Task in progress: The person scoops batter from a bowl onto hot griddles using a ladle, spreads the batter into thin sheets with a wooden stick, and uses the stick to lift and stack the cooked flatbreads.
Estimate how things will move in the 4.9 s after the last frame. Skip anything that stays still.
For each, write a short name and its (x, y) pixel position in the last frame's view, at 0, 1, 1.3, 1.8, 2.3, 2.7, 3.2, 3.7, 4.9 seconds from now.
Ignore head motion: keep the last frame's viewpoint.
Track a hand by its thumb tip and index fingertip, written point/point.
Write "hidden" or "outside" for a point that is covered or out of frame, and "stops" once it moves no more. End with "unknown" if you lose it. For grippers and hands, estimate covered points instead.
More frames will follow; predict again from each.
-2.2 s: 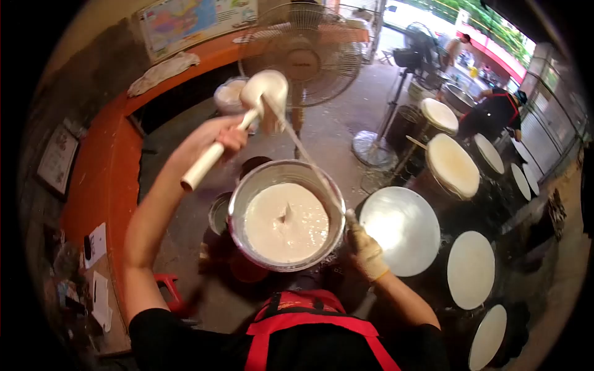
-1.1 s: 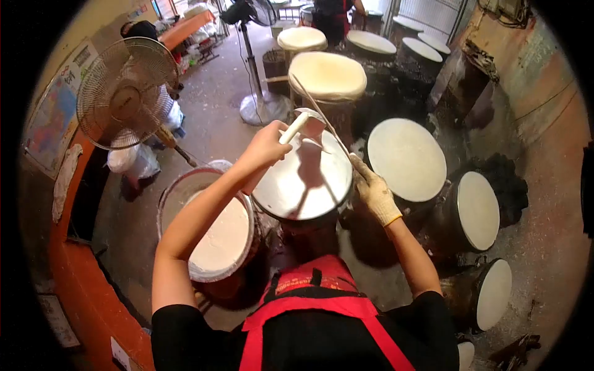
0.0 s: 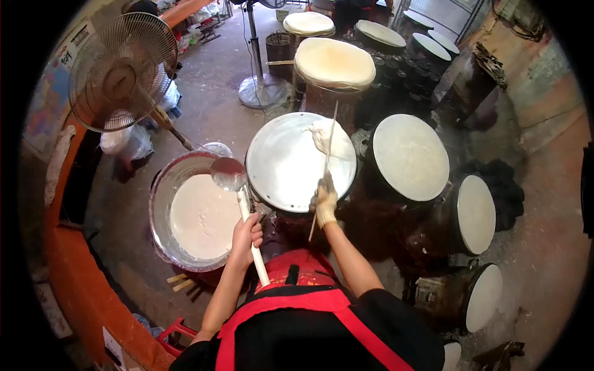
metal ladle with white handle: (245, 211) (213, 249) (228, 255) (259, 268) (264, 284) (261, 283) (231, 261) (198, 315) (230, 290)
long flat wooden stick: (326, 170) (323, 175) (304, 175) (306, 175) (312, 165) (323, 180) (331, 225) (242, 169) (314, 240)
left hand: (256, 215)/(254, 221) (223, 249)/(225, 249) (239, 255)/(241, 252) (271, 265)/(272, 263) (277, 280)/(278, 277) (274, 280)/(277, 277) (242, 266)/(246, 263) (207, 316)/(208, 312) (240, 292)/(245, 290)
right hand: (331, 177)/(322, 185) (325, 190)/(329, 180) (321, 191)/(318, 181) (333, 186)/(326, 180) (357, 174)/(346, 168) (364, 190)/(355, 190) (364, 263)/(360, 254) (239, 183)/(240, 180) (321, 223)/(313, 233)

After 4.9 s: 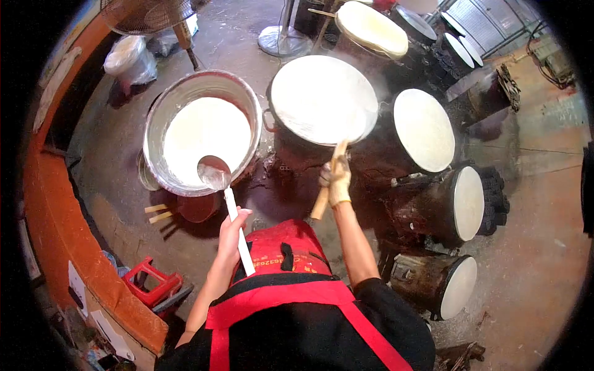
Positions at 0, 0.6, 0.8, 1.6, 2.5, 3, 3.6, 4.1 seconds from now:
metal ladle with white handle: (232, 209) (297, 184) (306, 183) (298, 171) (325, 121) (262, 151) (269, 176) (425, 171)
long flat wooden stick: (332, 172) (339, 147) (370, 126) (354, 134) (345, 141) (349, 132) (314, 145) (460, 160)
left hand: (244, 212)/(248, 212) (312, 189)/(308, 192) (318, 187)/(315, 191) (307, 177)/(305, 182) (331, 115)/(337, 119) (270, 149)/(268, 152) (274, 178)/(274, 182) (423, 166)/(429, 172)
right hand: (344, 155)/(332, 164) (358, 164)/(354, 160) (380, 148)/(376, 136) (353, 158)/(353, 152) (356, 169)/(353, 158) (348, 155)/(352, 146) (329, 184)/(334, 168) (458, 188)/(465, 185)

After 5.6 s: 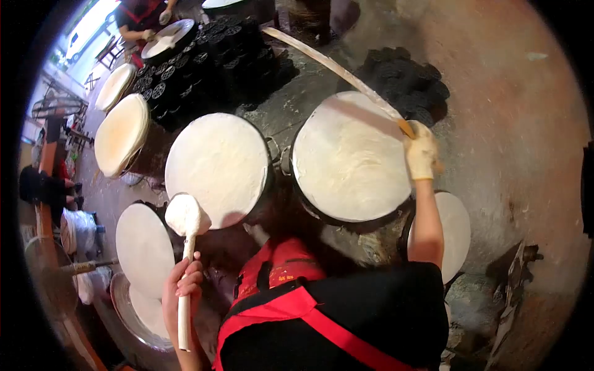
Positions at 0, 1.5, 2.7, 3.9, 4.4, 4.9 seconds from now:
metal ladle with white handle: (187, 260) (101, 276) (387, 176) (238, 241) (234, 244) (273, 255)
long flat wooden stick: (362, 88) (112, 180) (407, 213) (369, 164) (368, 182) (389, 183)
thin round flatbread: (352, 156) (120, 134) stops
left hand: (182, 259)/(192, 254) (101, 277)/(103, 274) (386, 188)/(383, 176) (254, 245)/(251, 248) (248, 245)/(245, 248) (287, 256)/(286, 256)
right hand: (409, 132)/(412, 123) (119, 159)/(118, 158) (404, 243)/(406, 230) (366, 166)/(362, 164) (360, 198)/(366, 188) (389, 202)/(388, 192)

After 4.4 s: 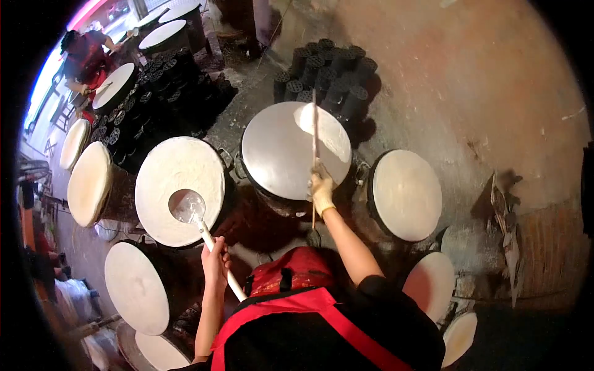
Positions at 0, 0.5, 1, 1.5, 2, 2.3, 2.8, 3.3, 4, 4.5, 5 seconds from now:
metal ladle with white handle: (208, 239) (247, 242) (264, 255) (271, 270) (263, 251) (229, 271) (197, 326) (204, 312) (244, 287) (266, 272) (254, 276)
long flat wooden stick: (316, 156) (337, 152) (340, 142) (331, 149) (348, 179) (332, 219) (247, 170) (299, 202) (312, 209) (343, 189) (342, 185)
left hand: (221, 237)/(219, 242) (260, 239)/(260, 241) (276, 250)/(275, 250) (283, 265)/(282, 263) (276, 249)/(273, 248) (241, 274)/(240, 270) (209, 328)/(205, 323) (217, 316)/(216, 311) (257, 286)/(257, 282) (280, 271)/(279, 268) (267, 276)/(266, 277)
right hand: (313, 172)/(316, 162) (342, 168)/(339, 161) (347, 160)/(339, 151) (338, 157)/(327, 149) (350, 193)/(345, 180) (350, 257)/(341, 254) (239, 184)/(241, 182) (299, 206)/(289, 209) (322, 219)/(317, 212) (358, 203)/(350, 200) (343, 199)/(340, 190)

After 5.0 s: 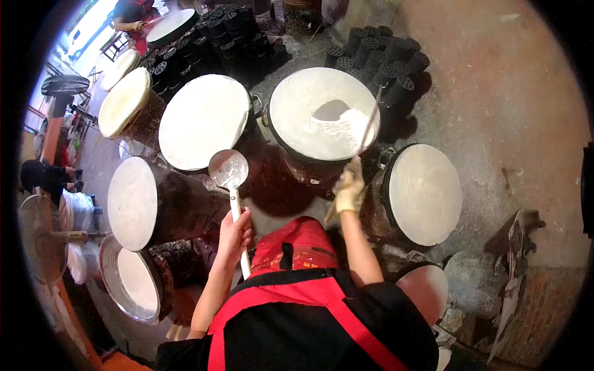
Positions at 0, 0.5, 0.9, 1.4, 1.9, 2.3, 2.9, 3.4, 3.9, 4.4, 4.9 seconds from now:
metal ladle with white handle: (236, 206) (235, 205) (245, 209) (276, 159) (264, 151) (194, 202) (152, 243) (140, 248) (135, 257) (107, 266) (97, 252)
long flat wooden stick: (358, 153) (334, 149) (327, 141) (355, 167) (362, 148) (339, 155) (176, 164) (186, 171) (123, 113) (81, 51) (137, 73)
thin round flatbread: (204, 122) (204, 122) (204, 122) (204, 122) (204, 122) (204, 122) (204, 122) (199, 121) (157, 109) (103, 89) (125, 104)
left hand: (248, 211)/(247, 212) (242, 209)/(240, 213) (253, 216)/(252, 220) (282, 160)/(280, 164) (274, 145)/(274, 149) (202, 210)/(203, 212) (154, 241)/(156, 241) (138, 248)/(141, 243) (134, 257)/(135, 250) (107, 266)/(109, 262) (97, 254)/(99, 249)
right hand: (355, 167)/(356, 159) (336, 159)/(333, 155) (333, 157)/(332, 149) (352, 195)/(354, 184) (357, 169)/(358, 161) (345, 174)/(345, 167) (213, 175)/(209, 161) (217, 148)/(209, 144) (134, 88)/(136, 85) (82, 57)/(88, 53) (136, 88)/(142, 87)

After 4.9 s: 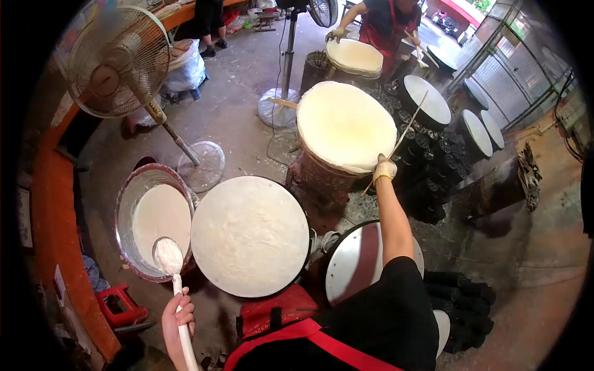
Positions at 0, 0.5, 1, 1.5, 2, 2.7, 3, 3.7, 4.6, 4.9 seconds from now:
metal ladle with white handle: (178, 292) (198, 261) (196, 277) (200, 296) (187, 299) (139, 227) (155, 231) (60, 226) (363, 342) (403, 333)
long flat wooden stick: (397, 144) (255, 245) (199, 289) (209, 307) (188, 312) (145, 227) (157, 241) (115, 211) (376, 345) (403, 349)
round metal griddle plate: (371, 266) (371, 266) (378, 274) stops
left hand: (177, 294)/(184, 290) (194, 256)/(206, 262) (197, 280)/(204, 277) (199, 298)/(208, 295) (184, 299)/(194, 298) (136, 234)/(136, 230) (158, 230)/(156, 233) (57, 217)/(62, 222) (359, 351)/(359, 341) (398, 340)/(403, 328)
right hand: (380, 154)/(382, 158) (266, 247)/(267, 234) (331, 247)/(336, 245) (336, 252)/(339, 251) (226, 317)/(214, 300) (162, 257)/(155, 240) (174, 273)/(165, 253) (164, 277)/(149, 260) outside (389, 362)/(401, 353)

